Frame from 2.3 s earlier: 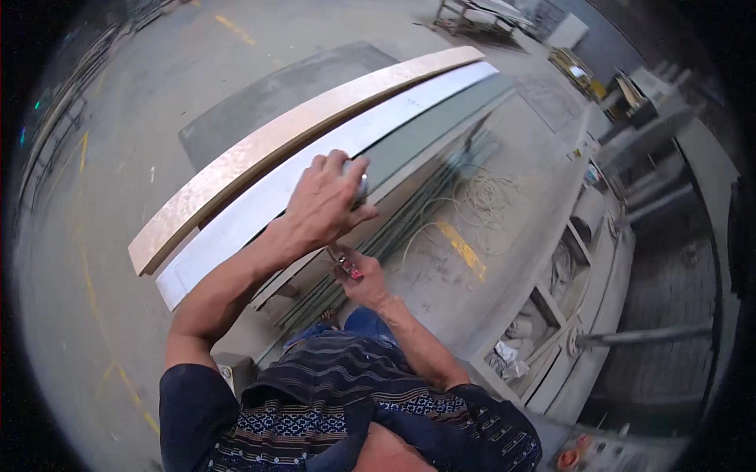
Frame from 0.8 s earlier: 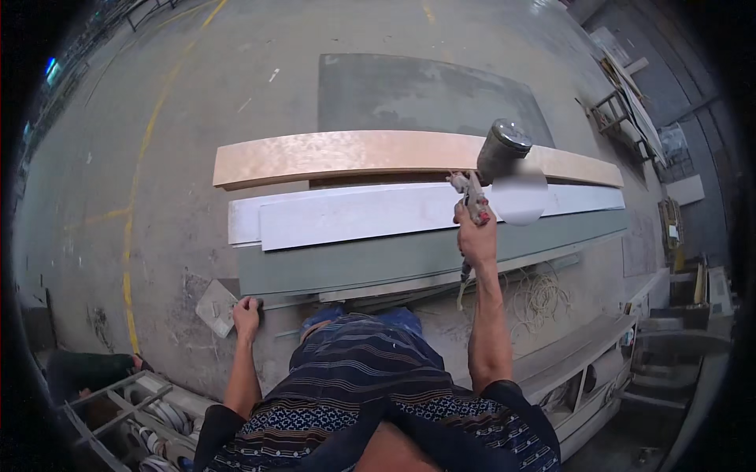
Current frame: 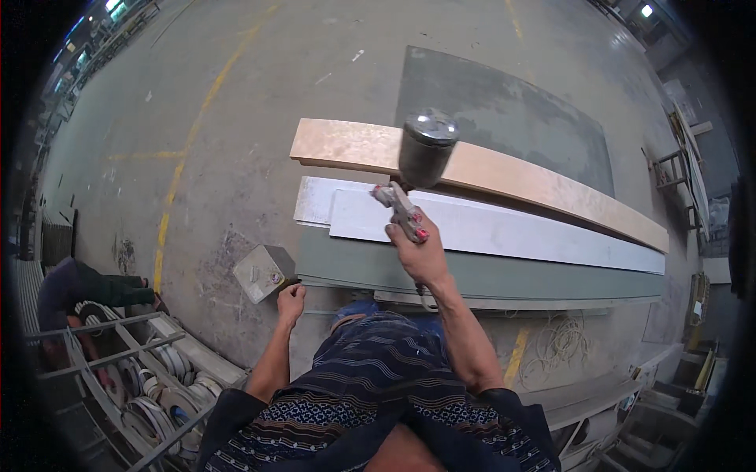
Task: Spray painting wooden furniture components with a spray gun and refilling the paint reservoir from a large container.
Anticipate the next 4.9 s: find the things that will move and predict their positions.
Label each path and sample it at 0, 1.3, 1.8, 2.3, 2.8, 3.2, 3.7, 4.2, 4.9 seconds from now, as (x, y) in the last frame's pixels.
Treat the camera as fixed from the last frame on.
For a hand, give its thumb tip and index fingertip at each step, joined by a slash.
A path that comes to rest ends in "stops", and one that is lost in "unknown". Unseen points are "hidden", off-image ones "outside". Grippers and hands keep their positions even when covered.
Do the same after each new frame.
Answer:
metal spray gun with paint cup: (408, 189) (443, 208) (445, 219) (591, 263) (574, 259) (474, 241) (451, 237) (589, 274) (532, 270)
left hand: (302, 288)/(299, 285) (303, 291)/(304, 299) (309, 309)/(310, 319) (343, 294)/(343, 302) (337, 299)/(337, 308) (324, 301)/(324, 309) (321, 298)/(321, 308) (359, 293)/(357, 301) (342, 301)/(342, 311)
right hand: (390, 228)/(395, 228) (422, 240)/(426, 239) (428, 256)/(433, 253) (569, 274)/(567, 276) (552, 277)/(552, 280) (454, 273)/(458, 274) (432, 273)/(435, 270) (569, 282)/(566, 287) (505, 294)/(507, 294)

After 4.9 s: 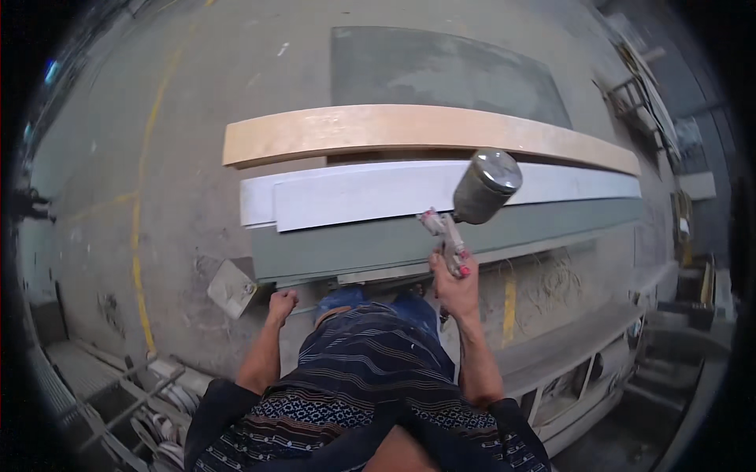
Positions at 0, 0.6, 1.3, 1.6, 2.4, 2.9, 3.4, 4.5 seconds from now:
metal spray gun with paint cup: (459, 221) (398, 203) (634, 219) (648, 222) (616, 183) (652, 187) (669, 196) (656, 185)
left hand: (293, 293)/(295, 303) (294, 302)/(297, 310) (424, 268)/(422, 273) (451, 260)/(447, 262) (480, 232)/(473, 238) (543, 224)/(533, 229) (588, 228)/(595, 222) (575, 222)/(563, 231)
right hand: (432, 255)/(436, 254) (389, 250)/(393, 246) (626, 225)/(623, 228) (638, 223)/(637, 224) (617, 200)/(616, 198) (647, 194)/(647, 196) (664, 195)/(663, 197) (654, 193)/(652, 193)

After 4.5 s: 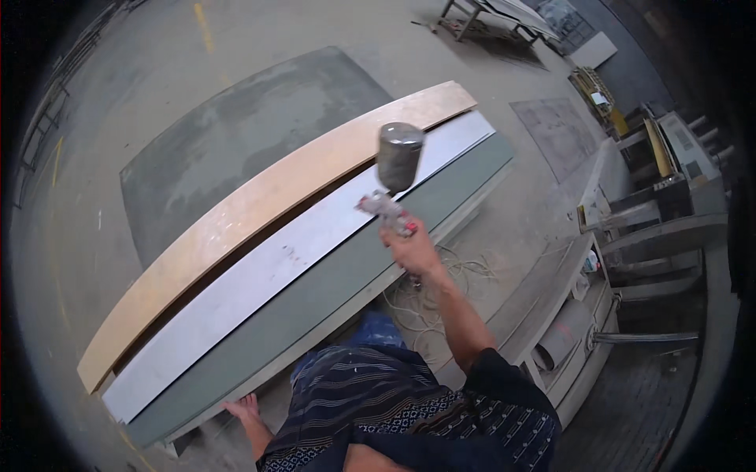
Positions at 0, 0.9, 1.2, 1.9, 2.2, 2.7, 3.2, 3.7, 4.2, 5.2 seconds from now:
metal spray gun with paint cup: (391, 196) (521, 133) (475, 165) (550, 129) (539, 138) (492, 170) (557, 137) (558, 138) (551, 154) (553, 141)
long white laminate strip: (276, 262) (276, 262) (276, 262) (276, 262) (276, 262) (276, 262) (276, 262) (276, 262) (326, 220) (322, 226)
left hand: (218, 401)/(239, 394) (269, 359)/(294, 335) (265, 366)/(283, 370) (281, 357)/(294, 363) (282, 350)/(295, 355) (274, 321)/(276, 334) (304, 310)/(305, 321) (316, 295)/(308, 301) (380, 222)/(364, 176) (373, 234)/(359, 212)
right hand: (381, 234)/(383, 232) (512, 145)/(513, 155) (476, 191)/(477, 193) (536, 135)/(536, 144) (527, 147)/(527, 156) (491, 192)/(489, 195) (545, 141)/(544, 150) (548, 142)/(545, 148) (542, 160)/(536, 164) (546, 147)/(547, 157)

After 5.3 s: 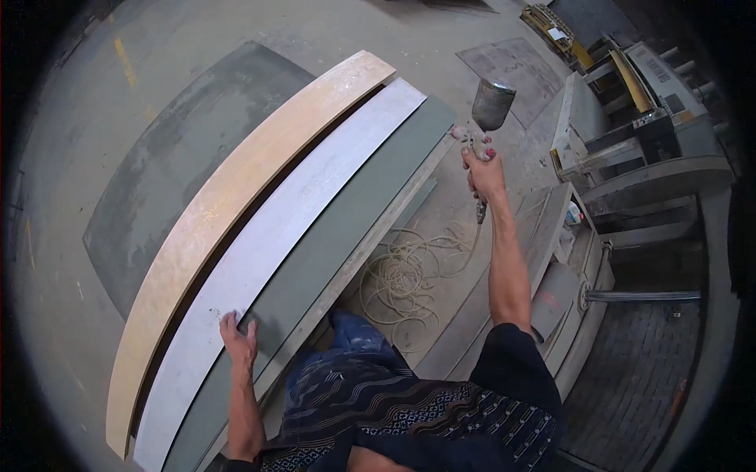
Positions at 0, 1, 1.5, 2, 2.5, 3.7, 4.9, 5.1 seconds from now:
metal spray gun with paint cup: (480, 133) (465, 132) (449, 149) (328, 295) (325, 314) (424, 132) (430, 169) (469, 142)
left hand: (254, 325)/(233, 310) (236, 384)/(235, 382) (227, 370)/(228, 369) (290, 307)/(255, 247) (327, 327)/(306, 281) (232, 365)/(229, 362) (233, 382)/(234, 380) (237, 382)/(239, 381)
right hand: (466, 149)/(470, 164) (448, 148)/(453, 164) (436, 173)/(443, 189) (328, 334)/(332, 324) (306, 339)/(303, 326) (403, 148)/(410, 161) (408, 197)/(414, 197) (442, 157)/(446, 163)

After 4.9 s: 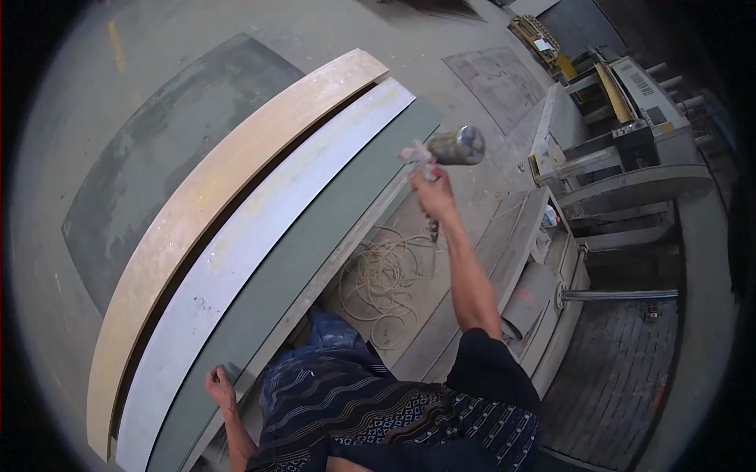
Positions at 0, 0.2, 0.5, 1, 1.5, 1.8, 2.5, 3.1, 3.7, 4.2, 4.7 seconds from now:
metal spray gun with paint cup: (432, 155) (468, 133) (417, 182) (339, 262) (460, 151) (431, 183) (346, 269) (461, 144) (244, 396) outside (226, 429)
left hand: (219, 368)/(220, 368) (223, 369)/(224, 368) (215, 371)/(217, 372) (208, 380)/(209, 381) (219, 377)/(220, 377) (218, 379)/(222, 386) (207, 385)/(213, 394) (225, 385)/(232, 396) (183, 446)/(189, 451) outside outside
right hand: (410, 178)/(415, 180) (442, 146)/(445, 151) (397, 202)/(401, 207) (333, 295)/(337, 283) (438, 161)/(442, 170) (411, 202)/(416, 205) (336, 297)/(341, 292) (439, 155)/(444, 155) (244, 412)/(249, 407) outside (221, 430)/(228, 431)

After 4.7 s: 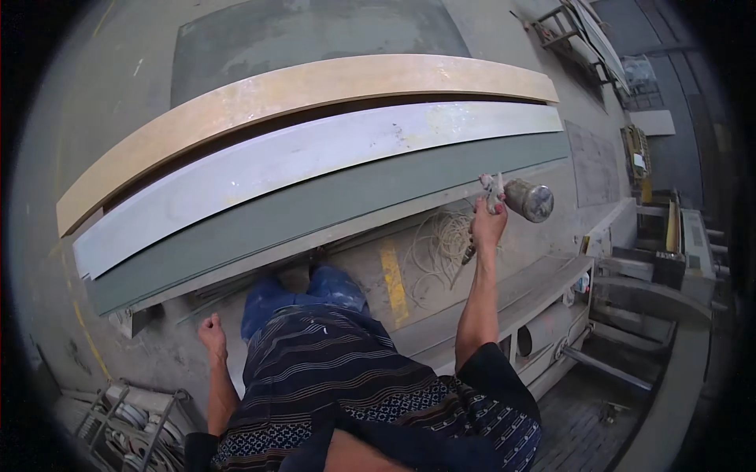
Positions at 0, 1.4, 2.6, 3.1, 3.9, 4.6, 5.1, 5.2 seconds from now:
metal spray gun with paint cup: (504, 195) (310, 257) (370, 227) (201, 234) (324, 197) (55, 286) stops
left hand: (214, 313)/(218, 326) (121, 292)/(120, 291) (127, 284)/(119, 279) (131, 282)/(122, 276) (123, 288)/(116, 282) (73, 312)/(75, 306) stops
right hand: (479, 199)/(480, 206) (281, 254)/(290, 261) (334, 227)/(342, 231) (189, 262)/(196, 260) (295, 205)/(303, 217) (57, 296)/(61, 300) (57, 297)/(62, 301) (62, 296)/(67, 302)

